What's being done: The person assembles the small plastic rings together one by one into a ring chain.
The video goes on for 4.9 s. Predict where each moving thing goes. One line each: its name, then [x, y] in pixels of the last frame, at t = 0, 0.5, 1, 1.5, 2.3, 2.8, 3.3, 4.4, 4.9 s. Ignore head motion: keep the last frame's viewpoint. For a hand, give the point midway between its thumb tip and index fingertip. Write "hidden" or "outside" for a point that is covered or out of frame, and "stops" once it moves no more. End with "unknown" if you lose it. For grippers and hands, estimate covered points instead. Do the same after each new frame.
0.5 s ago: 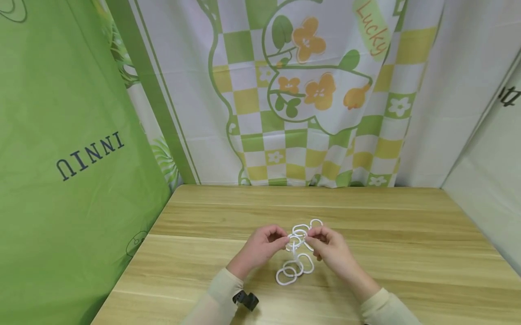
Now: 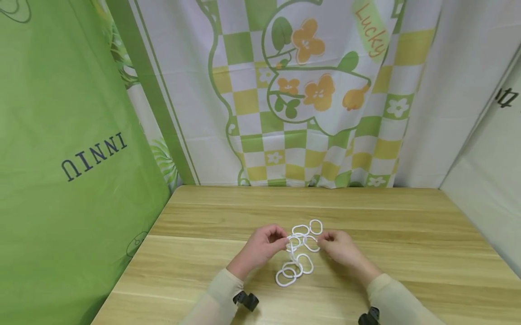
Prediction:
white plastic ring: [312, 244] [312, 244] [312, 253] [313, 248] [314, 234] [306, 250] [304, 253] [303, 259] [306, 241]
left hand: [291, 239] [293, 242] [294, 242] [296, 243] stops
right hand: [321, 241] [321, 243] [322, 248] [322, 244] [321, 226] [312, 240] [309, 244] [307, 247] [313, 231]

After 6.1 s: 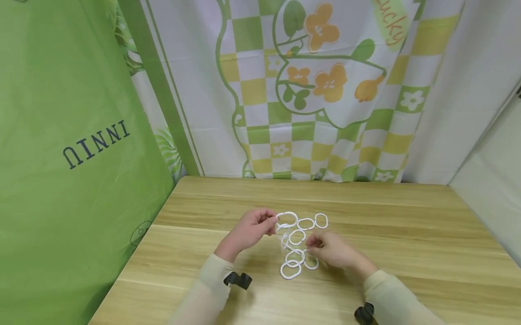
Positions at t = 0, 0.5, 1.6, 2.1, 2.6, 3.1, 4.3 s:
white plastic ring chain: [289, 252] [270, 244] [283, 249] [287, 250] stops
white plastic ring: [287, 219] [274, 211] [294, 225] [298, 229] [303, 235] stops
white plastic ring: [311, 259] [310, 263] [319, 250] [323, 237] [319, 235] stops
left hand: [281, 220] [269, 211] [289, 225] [293, 229] [299, 233] stops
right hand: [310, 247] [313, 253] [324, 239] [329, 227] [323, 223] stops

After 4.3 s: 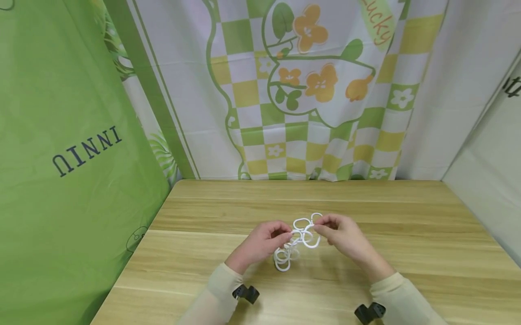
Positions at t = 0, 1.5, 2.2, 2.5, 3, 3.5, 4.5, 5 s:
white plastic ring: [311, 237] [303, 231] stops
white plastic ring: [317, 219] [317, 219] [317, 219] [317, 219] [318, 220] [317, 220] [320, 228] [323, 231]
right hand: [317, 225] [314, 224] [324, 218] [326, 216] [322, 213] [321, 215] [327, 223] [326, 224]

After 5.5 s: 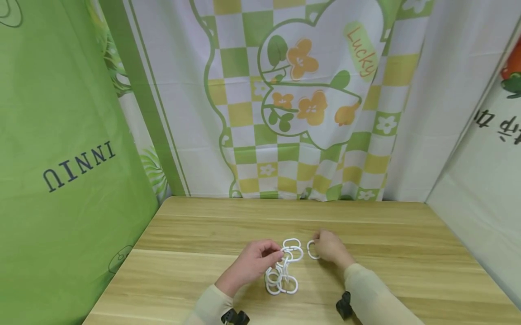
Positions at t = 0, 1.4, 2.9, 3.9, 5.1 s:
white plastic ring: [313, 249] [309, 255] [304, 248] [290, 247] [287, 245]
right hand: [318, 240] [311, 244] [309, 239] [299, 243] [299, 236]

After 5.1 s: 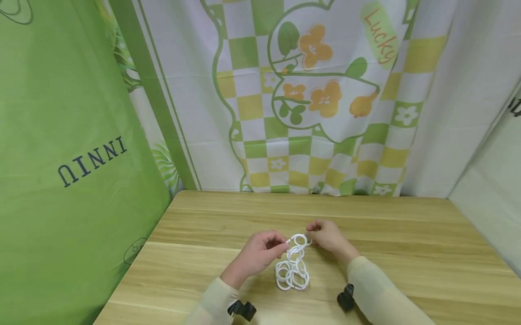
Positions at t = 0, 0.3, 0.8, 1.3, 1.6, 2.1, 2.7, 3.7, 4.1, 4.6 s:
white plastic ring: [303, 240] [303, 240] [305, 245] [306, 245] [306, 245] [307, 244] [307, 240] [309, 229] [308, 228] [302, 235]

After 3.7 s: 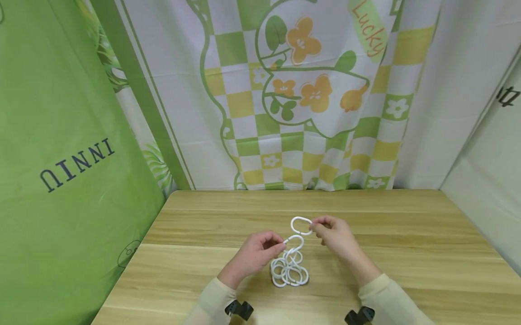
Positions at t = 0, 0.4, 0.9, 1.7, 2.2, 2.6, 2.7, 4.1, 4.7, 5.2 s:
white plastic ring: [294, 243] [293, 242] [295, 242] [294, 243] [296, 243] [295, 243] [295, 243] [281, 251] hidden hidden
white plastic ring: [302, 226] [301, 225] [295, 232] [293, 235] [294, 233] [295, 230] [295, 230] [281, 233] [284, 240] [285, 241]
left hand: [289, 245] [289, 247] [290, 248] [294, 251] [293, 250] [291, 249] [291, 249] [279, 236] [282, 238] [283, 238]
right hand: [314, 223] [312, 224] [306, 230] [304, 234] [306, 232] [307, 229] [307, 229] [297, 244] [294, 248] [295, 251]

